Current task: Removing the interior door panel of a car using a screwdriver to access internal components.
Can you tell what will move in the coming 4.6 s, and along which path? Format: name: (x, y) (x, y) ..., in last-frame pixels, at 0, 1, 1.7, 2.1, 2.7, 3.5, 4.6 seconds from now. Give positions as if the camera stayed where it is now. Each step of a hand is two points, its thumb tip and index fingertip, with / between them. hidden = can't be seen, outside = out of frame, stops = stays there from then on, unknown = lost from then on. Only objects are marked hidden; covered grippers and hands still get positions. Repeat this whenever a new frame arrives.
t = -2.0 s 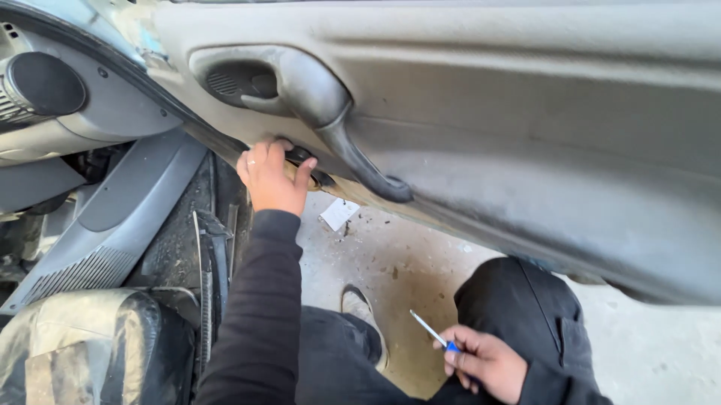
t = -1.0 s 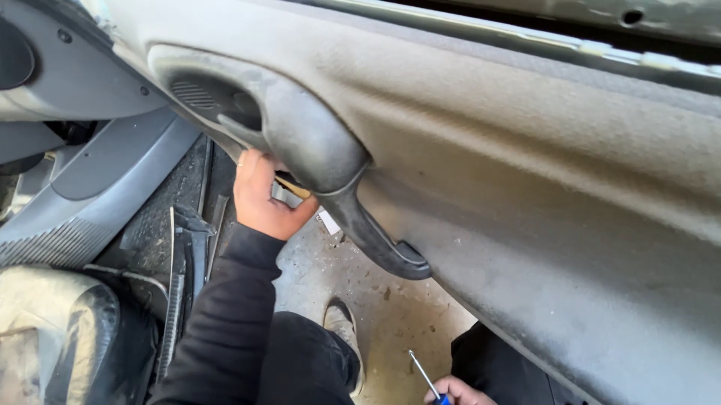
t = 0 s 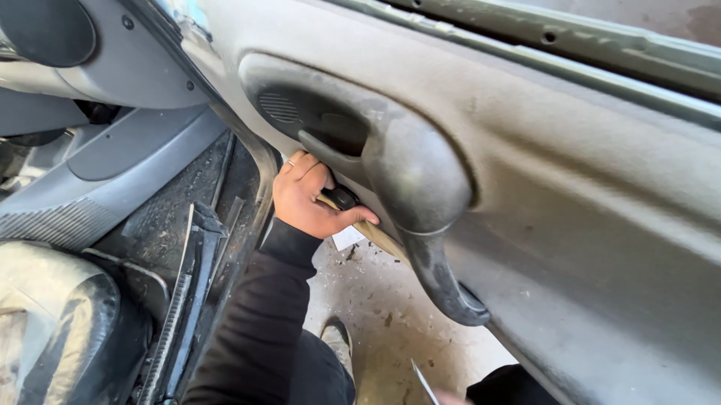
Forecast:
blue-handled screwdriver: (426, 386) (376, 257) (377, 253) (393, 259) (382, 302) (359, 242) (377, 234)
black window crank handle: (332, 194) (337, 195) (334, 188) (327, 167) (331, 176) (301, 164) (311, 151)
left hand: (379, 220)/(326, 194) (377, 205)/(344, 183) (360, 206)/(334, 175) (305, 150)/(298, 147) (337, 198)/(327, 166) (257, 136)/(268, 130) (330, 159)/(318, 148)
right hand: (436, 398)/(428, 372) (375, 274)/(374, 245) (377, 269)/(374, 251) (390, 275)/(389, 253) (380, 317)/(380, 297) (358, 257)/(352, 234) (391, 252)/(378, 223)

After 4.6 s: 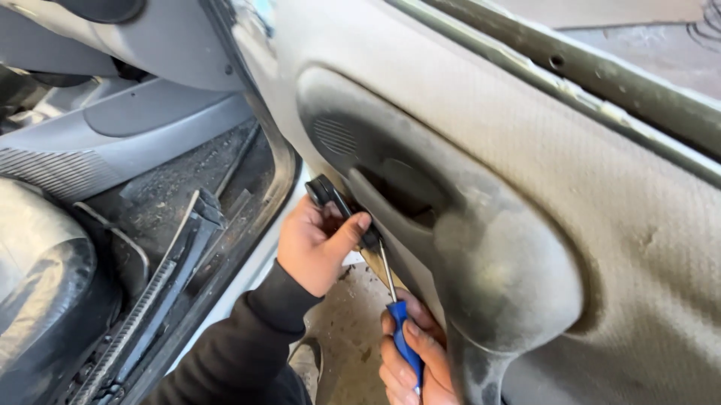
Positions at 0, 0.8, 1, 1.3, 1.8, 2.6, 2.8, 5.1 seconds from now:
blue-handled screwdriver: (397, 306) (396, 303) (394, 304) (393, 303) (400, 303) (384, 313) (395, 316) (430, 399)
black window crank handle: (342, 209) (350, 200) (346, 204) (342, 203) (338, 200) (338, 203) (362, 219) (351, 206)
left hand: (362, 221)/(350, 206) (369, 229)/(363, 198) (365, 228)/(361, 203) (358, 222)/(353, 203) (359, 225)/(351, 204) (360, 227)/(301, 167) (381, 249)/(365, 227) (384, 228)/(353, 189)
right hand: (410, 330)/(398, 293) (407, 324)/(395, 292) (405, 325)/(393, 292) (408, 323)/(388, 290) (417, 324)/(393, 293) (387, 338)/(384, 300) (393, 342)/(398, 302) (436, 382)/(426, 384)

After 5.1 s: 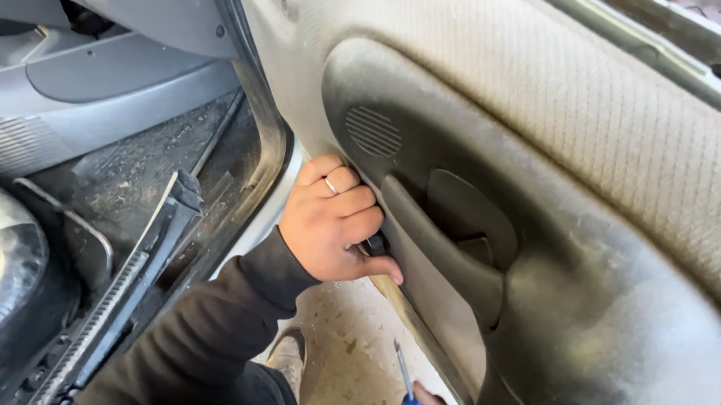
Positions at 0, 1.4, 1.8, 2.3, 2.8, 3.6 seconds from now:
blue-handled screwdriver: (409, 394) (414, 335) (408, 332) (390, 334) (404, 337) (402, 343)
black window crank handle: (372, 242) (387, 249) (382, 247) (374, 250) (380, 248) (378, 245)
left hand: (411, 269)/(375, 221) (417, 308)/(393, 231) (416, 310)/(389, 229) (403, 309)/(397, 220) (413, 310)/(392, 225) (391, 264)/(379, 232)
right hand: (416, 378)/(405, 379) (432, 404)/(416, 345) (427, 376)/(422, 333) (399, 383)/(407, 344) (418, 392)/(406, 341) (404, 396)/(403, 353)

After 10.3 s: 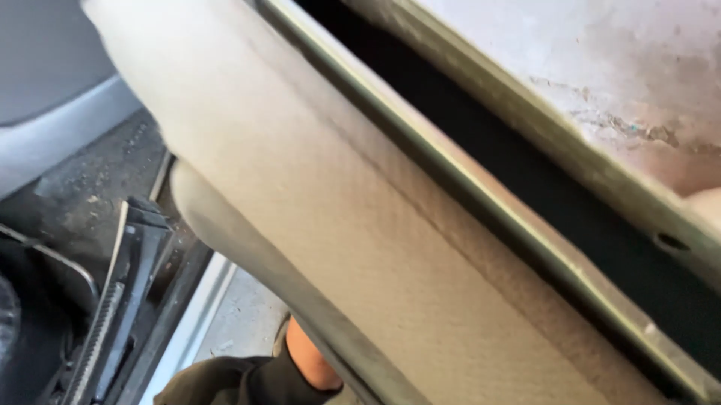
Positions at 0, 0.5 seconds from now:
left hand: (385, 388)/(385, 366) (364, 382)/(354, 369)

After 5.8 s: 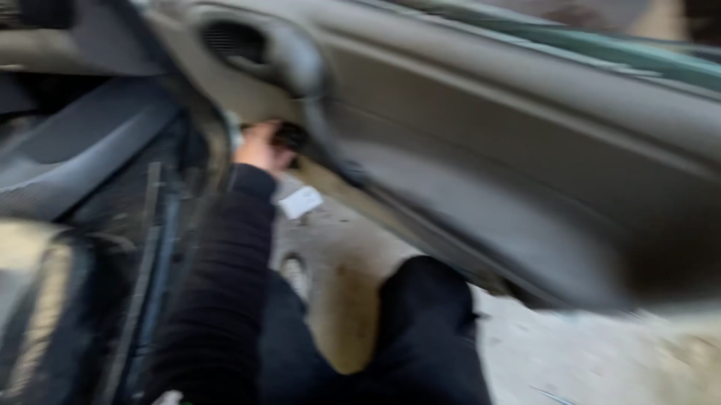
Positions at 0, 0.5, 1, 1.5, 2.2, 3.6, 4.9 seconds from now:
blue-handled screwdriver: hidden (295, 201) (277, 175) (271, 162) (263, 143) (256, 130) (258, 137)
black window crank handle: (288, 137) (235, 149) (241, 141) hidden hidden hidden hidden
left hand: (260, 155)/(248, 149) (212, 138)/(214, 129) (223, 144)/(233, 119) (249, 137)/(234, 106) (244, 140)/(226, 112) (227, 187)/(215, 163) (238, 141)/(228, 116)

